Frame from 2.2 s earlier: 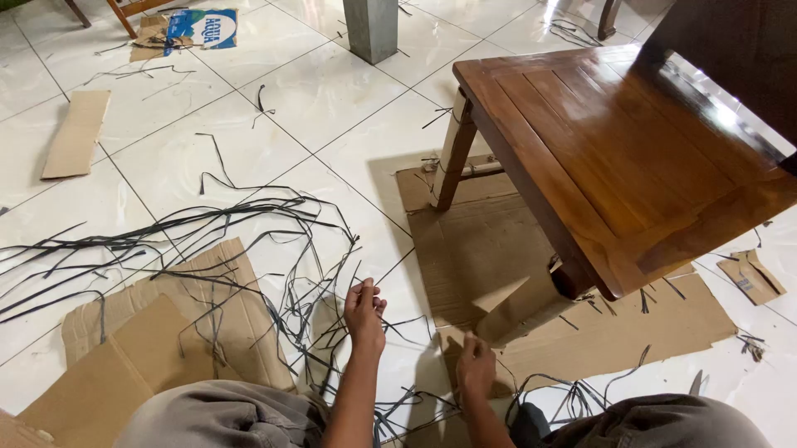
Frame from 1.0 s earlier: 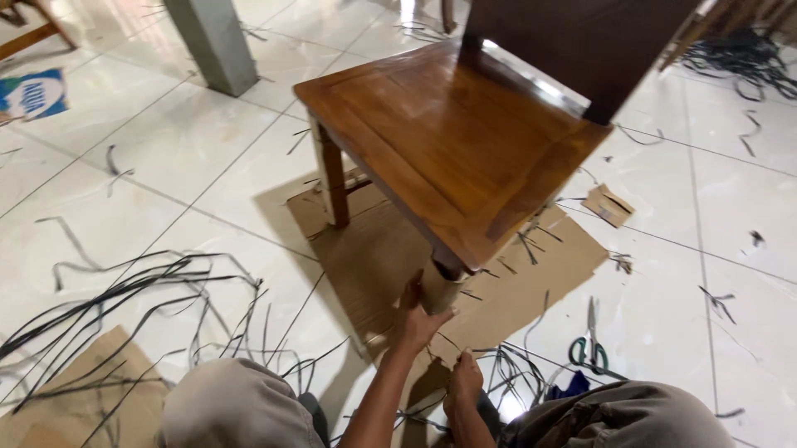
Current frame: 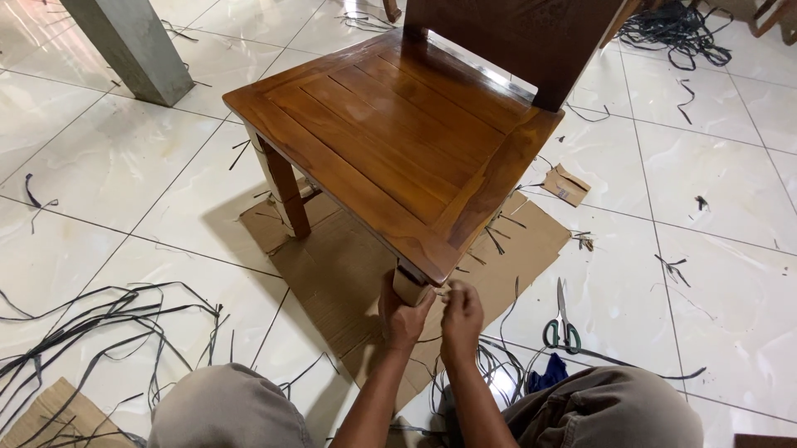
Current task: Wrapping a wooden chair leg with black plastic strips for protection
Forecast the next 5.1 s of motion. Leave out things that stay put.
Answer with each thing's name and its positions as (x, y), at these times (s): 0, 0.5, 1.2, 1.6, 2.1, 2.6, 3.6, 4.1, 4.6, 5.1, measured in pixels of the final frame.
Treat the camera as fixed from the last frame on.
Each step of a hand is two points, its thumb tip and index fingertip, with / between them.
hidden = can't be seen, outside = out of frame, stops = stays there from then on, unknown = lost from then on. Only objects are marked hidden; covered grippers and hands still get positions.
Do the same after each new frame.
black plastic strip: (430, 339) hidden hidden hidden hidden (377, 276) (398, 302) stops
left hand: (441, 285)/(397, 267) (405, 267)/(412, 272) (417, 293)/(415, 277) (388, 276)/(399, 267) (394, 263)/(400, 263) (390, 270)/(394, 274) (386, 296)/(387, 289) (389, 297)/(390, 290) stops
right hand: (458, 285)/(449, 282) (414, 305)/(420, 296) (412, 307)/(420, 288) (415, 308)/(423, 293) (409, 308)/(420, 289) (411, 307)/(425, 289) (401, 295)/(426, 278) (403, 297)/(423, 275) (403, 297)/(424, 281) (407, 299)/(423, 283)

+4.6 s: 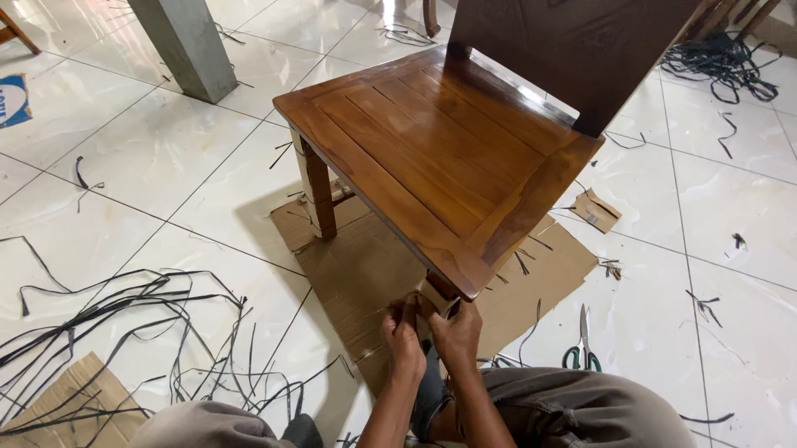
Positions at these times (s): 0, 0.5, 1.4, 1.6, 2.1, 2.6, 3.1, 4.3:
black plastic strip: (418, 307) (419, 307) (428, 314) (430, 315) (429, 320) (434, 325) (437, 337) (427, 329)
left hand: (408, 304)/(412, 299) (409, 304)/(413, 302) (414, 314)/(418, 307) (415, 318)/(418, 314) (419, 320)/(421, 316) (430, 331)/(437, 324) (436, 336)/(439, 337) (423, 340)/(423, 330)
right hand: (425, 305)/(446, 292) (429, 308)/(445, 293) (439, 320)/(451, 308) (448, 323)/(443, 322) (441, 334)/(440, 331) (442, 338)/(439, 338) (429, 353)/(426, 354) (436, 327)/(435, 331)

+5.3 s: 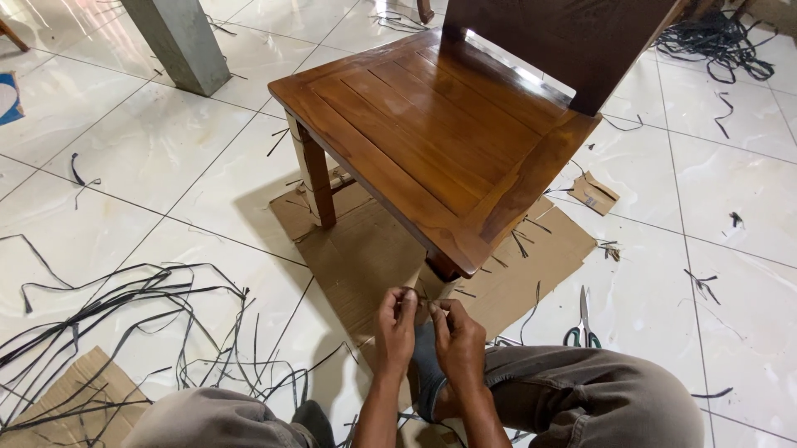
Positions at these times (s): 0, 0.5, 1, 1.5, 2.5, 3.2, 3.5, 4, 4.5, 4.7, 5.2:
black plastic strip: (423, 302) (427, 300) (424, 304) (428, 294) (435, 300) (432, 296) (434, 296) (435, 291) stops
left hand: (413, 296)/(418, 298) (411, 305)/(418, 300) (425, 317)/(432, 301) (412, 304)/(417, 298) (412, 299)/(412, 298) (427, 303)/(424, 305) stops
right hand: (433, 310)/(437, 308) (438, 304)/(437, 309) (433, 306)/(438, 321) (447, 297)/(449, 303) (453, 302)/(450, 309) (437, 306)/(431, 300) (435, 308)/(434, 302) (435, 303)/(437, 299) stops

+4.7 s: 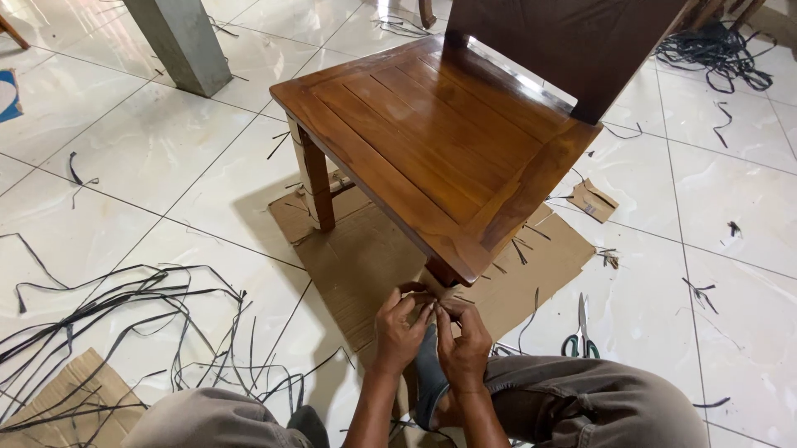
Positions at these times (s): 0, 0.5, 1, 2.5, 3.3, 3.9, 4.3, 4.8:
left hand: (431, 309)/(430, 302) (431, 307)/(426, 304) (431, 307)/(427, 305) (424, 306)/(422, 294) (432, 300)/(426, 291) (428, 299)/(424, 293) (427, 300)/(422, 291) (433, 313)/(428, 330)
right hand: (439, 312)/(443, 307) (441, 311)/(446, 303) (439, 313)/(440, 308) (453, 320)/(446, 329) (452, 329)/(447, 334) (451, 335)/(441, 332) (450, 339)/(440, 336) (444, 346)/(433, 351)

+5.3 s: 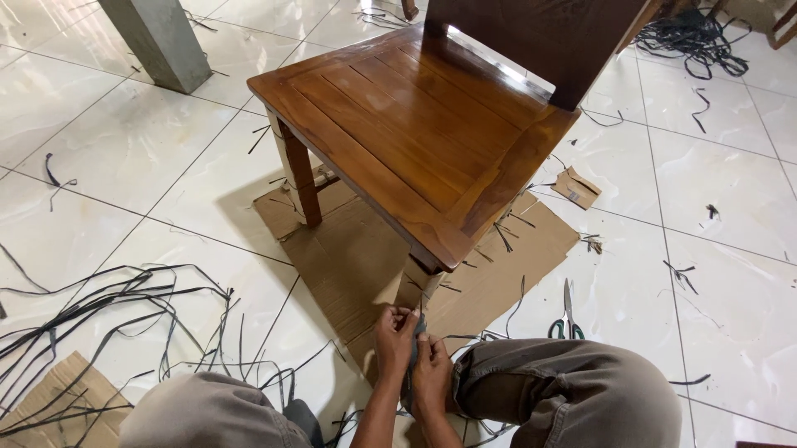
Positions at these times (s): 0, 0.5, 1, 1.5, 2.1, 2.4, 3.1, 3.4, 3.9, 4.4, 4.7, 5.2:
black plastic strip: hidden hidden hidden hidden hidden (228, 366) (228, 366) (229, 364) (249, 349) (300, 345) (287, 353) (287, 357)
left hand: (415, 316)/(410, 316) (397, 327)/(395, 330) (360, 343)/(358, 346) (330, 363)/(329, 366) (314, 387)/(310, 390) (280, 389)/(281, 387) (255, 381)/(240, 374) (238, 380)/(228, 373) (259, 370)/(252, 360) (308, 368)/(304, 361) (280, 351)/(284, 347) (226, 356)/(231, 354)
right hand: (424, 338)/(416, 343) (403, 347)/(397, 349) (369, 357)/(364, 368) (338, 376)/(337, 385) (323, 395)/(323, 409) (305, 389)/(310, 397) (322, 388)/(327, 387) (327, 386)/(334, 384) (299, 368)/(303, 372) (287, 347)/(289, 349) (279, 370)/(284, 369) (320, 345)/(322, 351)

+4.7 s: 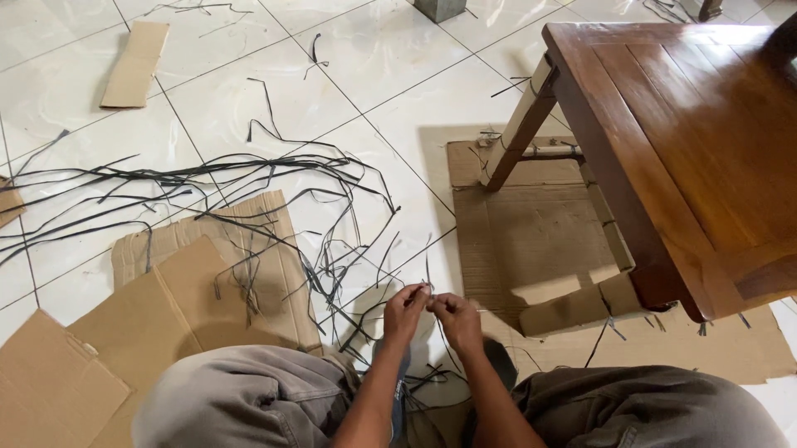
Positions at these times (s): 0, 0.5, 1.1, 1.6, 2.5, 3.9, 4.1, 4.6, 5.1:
black plastic strip: (431, 294) (428, 297) (502, 313) (547, 337) (572, 342) (563, 320) (561, 322) (566, 333) (566, 335)
left hand: (430, 289)/(430, 287) (394, 266)/(395, 267) (490, 284)/(492, 283) (534, 313)/(530, 318) (558, 302)/(569, 288) (546, 303)/(540, 300) (546, 307)/(543, 309) (556, 321)/(553, 323) (564, 326)/(556, 327)
right hand: (425, 304)/(429, 306) (461, 305)/(457, 310) (524, 332)/(521, 330) (564, 363)/(550, 370) (605, 321)/(603, 333) (604, 325)/(600, 334) (598, 329)/(589, 334) (591, 338)/(581, 338) (581, 344)/(573, 344)

